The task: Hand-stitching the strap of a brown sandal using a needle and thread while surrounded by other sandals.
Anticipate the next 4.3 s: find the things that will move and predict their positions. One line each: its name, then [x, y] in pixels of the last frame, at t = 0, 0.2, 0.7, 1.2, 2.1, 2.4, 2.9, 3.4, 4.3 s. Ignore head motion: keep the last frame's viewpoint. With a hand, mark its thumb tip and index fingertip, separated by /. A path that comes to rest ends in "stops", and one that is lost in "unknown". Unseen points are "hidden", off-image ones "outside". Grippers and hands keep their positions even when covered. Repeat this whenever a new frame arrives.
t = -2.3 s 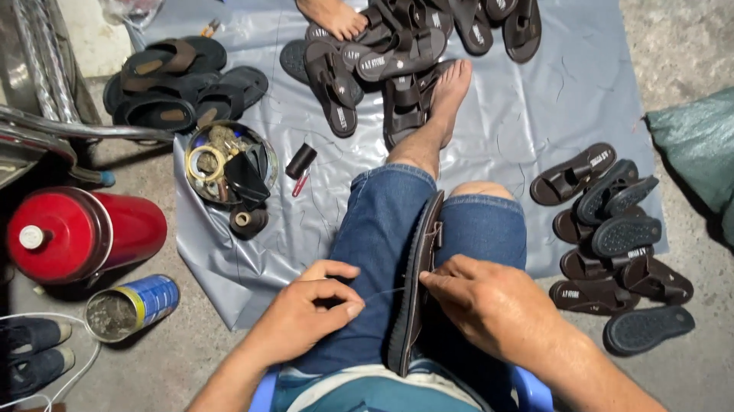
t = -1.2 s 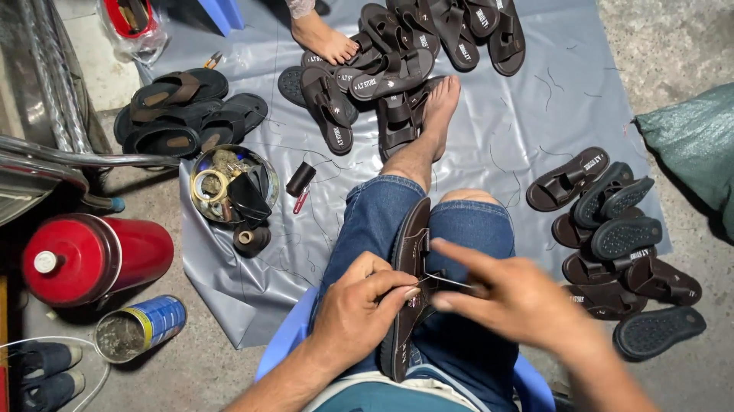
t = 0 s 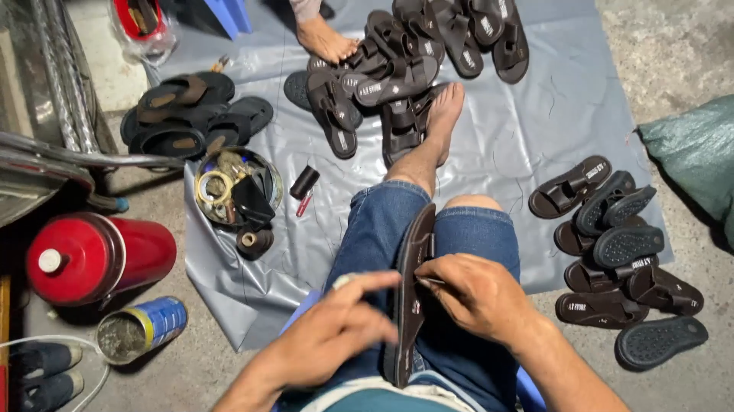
metal stitching needle: [431, 280] [436, 277] [426, 268] hidden hidden hidden hidden [470, 309] hidden
left hand: [373, 324]/[386, 332] [372, 336]/[388, 291] [319, 255]/[333, 258] [402, 309]/[393, 284] [410, 318]/[411, 295] [362, 319]/[367, 319] [388, 307]/[426, 274] [421, 299]/[429, 291] [381, 317]/[383, 284]
right hand: [433, 284]/[422, 273] [420, 279]/[419, 273] [442, 300]/[422, 263] [453, 295]/[408, 273] [429, 300]/[422, 283] [448, 311]/[421, 286] [447, 319]/[420, 285] [481, 319]/[448, 269] unknown

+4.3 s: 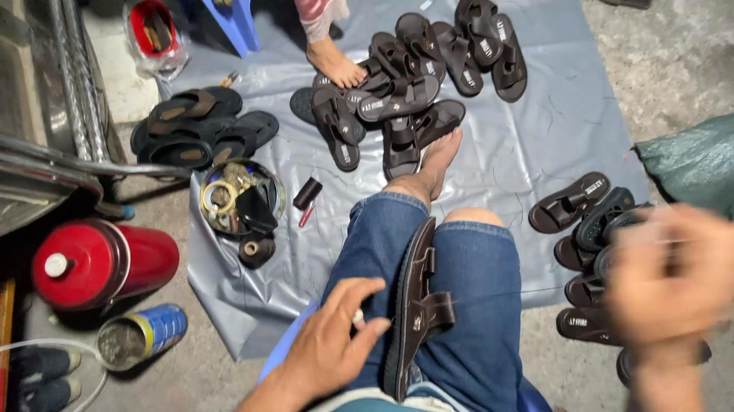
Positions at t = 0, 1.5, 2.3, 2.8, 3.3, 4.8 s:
left hand: [380, 322]/[383, 290] [405, 327]/[399, 296] [409, 326]/[410, 298] [388, 311]/[399, 308] [379, 309]/[416, 275] [373, 317]/[383, 318]

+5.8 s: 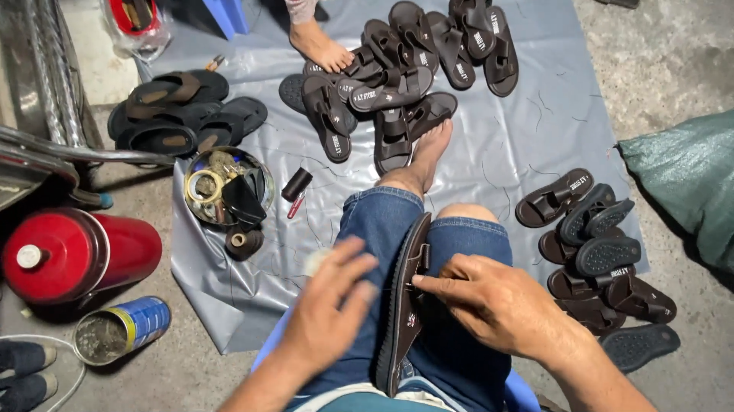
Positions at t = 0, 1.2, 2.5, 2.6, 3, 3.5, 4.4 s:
metal stitching needle: hidden hidden [443, 310] [440, 291] [441, 285] [443, 278] hidden
thin sewing thread: hidden [384, 296] hidden hidden hidden [357, 354] hidden
left hand: [363, 289]/[366, 260] [361, 310]/[369, 305] [400, 296]/[406, 290] [400, 311]/[405, 301] [391, 318]/[397, 303] [368, 357]/[384, 364] [382, 293]/[379, 258]
right hand: [450, 306]/[415, 283] [441, 310]/[419, 285] [429, 302]/[427, 305] [427, 300]/[427, 298] [703, 202]/[708, 210] [436, 284]/[428, 274] [457, 300]/[418, 274]

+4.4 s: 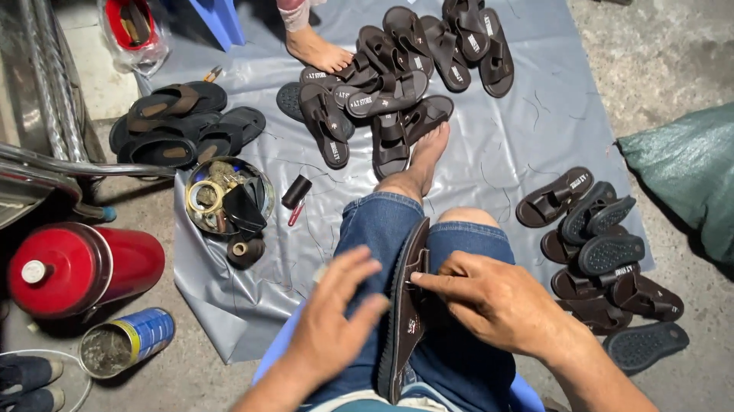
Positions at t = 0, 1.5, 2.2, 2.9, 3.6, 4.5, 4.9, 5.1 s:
metal stitching needle: hidden hidden hidden hidden hidden [417, 302] [430, 292] [440, 286]
left hand: [377, 297]/[374, 262] [404, 316]/[406, 293] [397, 316]/[398, 292] [394, 315]/[404, 310] [417, 310]/[420, 262] [395, 313]/[402, 306] [377, 311]/[390, 274] [375, 311]/[387, 305]
right hand: [453, 301]/[413, 277] [448, 309]/[417, 276] [427, 295]/[407, 273] [435, 303]/[416, 281] [492, 306]/[454, 265] [418, 309]/[427, 308] [577, 230]/[566, 207] [438, 295]/[429, 282]

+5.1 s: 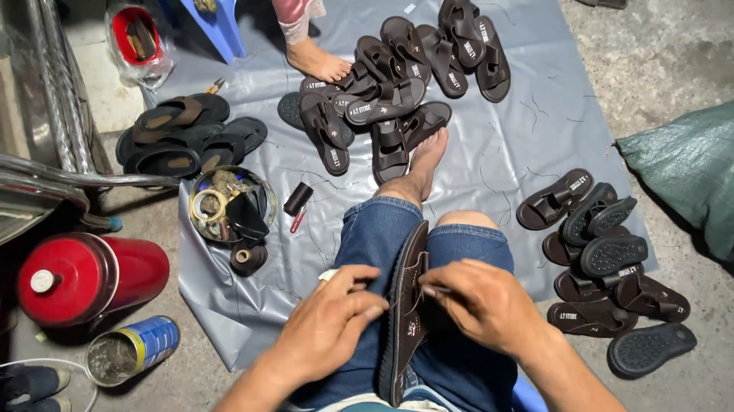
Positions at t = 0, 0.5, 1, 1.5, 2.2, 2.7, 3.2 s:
left hand: [373, 313]/[384, 307] [386, 301]/[399, 275] [319, 263]/[326, 241] [406, 310]/[405, 282] [383, 306]/[387, 288] [385, 283]/[393, 264] [416, 302]/[420, 257]
right hand: [435, 297]/[425, 284] [421, 280]/[416, 272] [451, 298]/[413, 271] [440, 303]/[416, 275] [434, 295]/[417, 274] [438, 299]/[418, 275] [497, 303]/[453, 263]

